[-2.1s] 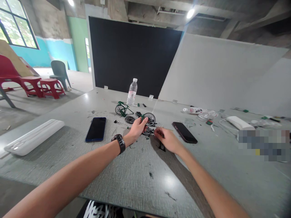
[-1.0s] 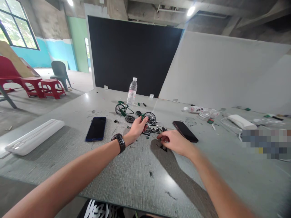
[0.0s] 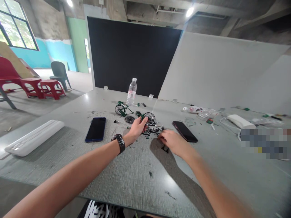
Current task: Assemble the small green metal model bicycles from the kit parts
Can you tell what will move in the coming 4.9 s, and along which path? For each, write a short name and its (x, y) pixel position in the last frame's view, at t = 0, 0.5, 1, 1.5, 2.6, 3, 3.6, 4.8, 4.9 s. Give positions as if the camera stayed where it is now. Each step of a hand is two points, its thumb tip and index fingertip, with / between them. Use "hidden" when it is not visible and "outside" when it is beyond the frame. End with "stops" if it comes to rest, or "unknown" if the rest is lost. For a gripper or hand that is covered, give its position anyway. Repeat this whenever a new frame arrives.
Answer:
green model bicycle frame with spoked wheel: (148, 119) (148, 118) (149, 118) (148, 119) (149, 119) (150, 119) (153, 122) stops
left hand: (149, 117)/(144, 123) (149, 117)/(145, 123) (149, 117)/(144, 123) (149, 117)/(144, 123) (149, 117)/(145, 123) (150, 118)/(146, 124) (153, 122)/(148, 128) (156, 125)/(151, 130) (156, 126)/(153, 130)
right hand: (161, 138)/(158, 140) (160, 133)/(158, 134) (157, 129)/(153, 127) (155, 130)/(154, 131) (156, 130)/(158, 132) (157, 128)/(156, 128) (157, 128)/(157, 128) (157, 127)/(160, 126) (157, 127)/(162, 126)

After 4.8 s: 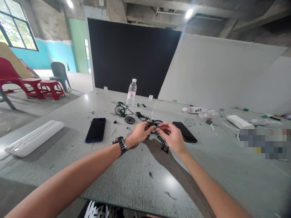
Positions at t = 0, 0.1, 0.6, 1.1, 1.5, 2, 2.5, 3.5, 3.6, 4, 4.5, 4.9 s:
green model bicycle frame with spoked wheel: (155, 124) (155, 124) (154, 126) (155, 125) (156, 126) (160, 123) (154, 123) (149, 120) (149, 120) stops
left hand: (156, 126)/(151, 131) (156, 126)/(153, 131) (157, 128)/(158, 125) (156, 128)/(158, 124) (156, 128)/(157, 125) (158, 128)/(152, 130) (155, 122)/(155, 132) (150, 118)/(147, 126) (151, 118)/(148, 125) (146, 116)/(146, 123) stops
right hand: (156, 128)/(160, 127) (157, 128)/(162, 126) (158, 128)/(160, 126) (159, 127)/(159, 124) (159, 127)/(159, 125) (162, 125)/(164, 125) (161, 128)/(157, 126) (158, 123)/(153, 120) (158, 123)/(154, 120) (156, 133)/(157, 132) (157, 132)/(156, 132) (162, 129)/(160, 130)

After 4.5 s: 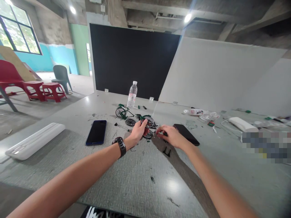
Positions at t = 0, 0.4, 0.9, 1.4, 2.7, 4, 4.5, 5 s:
right hand: (158, 134)/(157, 134) (163, 131)/(161, 133) (164, 132)/(165, 132) (162, 135)/(159, 132) (162, 132)/(161, 134) (111, 136)/(114, 136) (109, 137)/(114, 134) (146, 109)/(141, 106)

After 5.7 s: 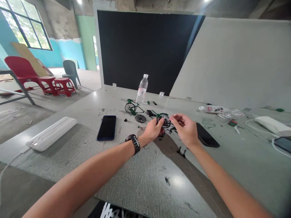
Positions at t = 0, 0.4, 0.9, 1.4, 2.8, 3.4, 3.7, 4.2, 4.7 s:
left hand: (164, 119)/(163, 126) (165, 120)/(164, 127) (168, 122)/(164, 129) (168, 124)/(165, 130) stops

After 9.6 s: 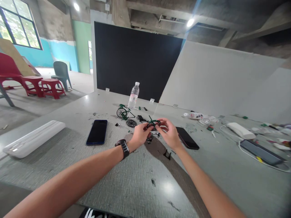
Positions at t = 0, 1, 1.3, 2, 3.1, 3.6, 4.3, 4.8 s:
left hand: (153, 126)/(153, 128) (154, 128)/(151, 132) (154, 127)/(151, 132) (152, 125)/(149, 130) (151, 124)/(147, 130) (151, 124)/(147, 130) (153, 127)/(149, 133) (153, 127)/(149, 133)
right hand: (156, 125)/(157, 121) (156, 126)/(156, 121) (156, 124)/(156, 120) (155, 130)/(155, 131) (149, 141)/(149, 142) (157, 126)/(158, 127) (156, 126)/(155, 126) (156, 126)/(155, 126)

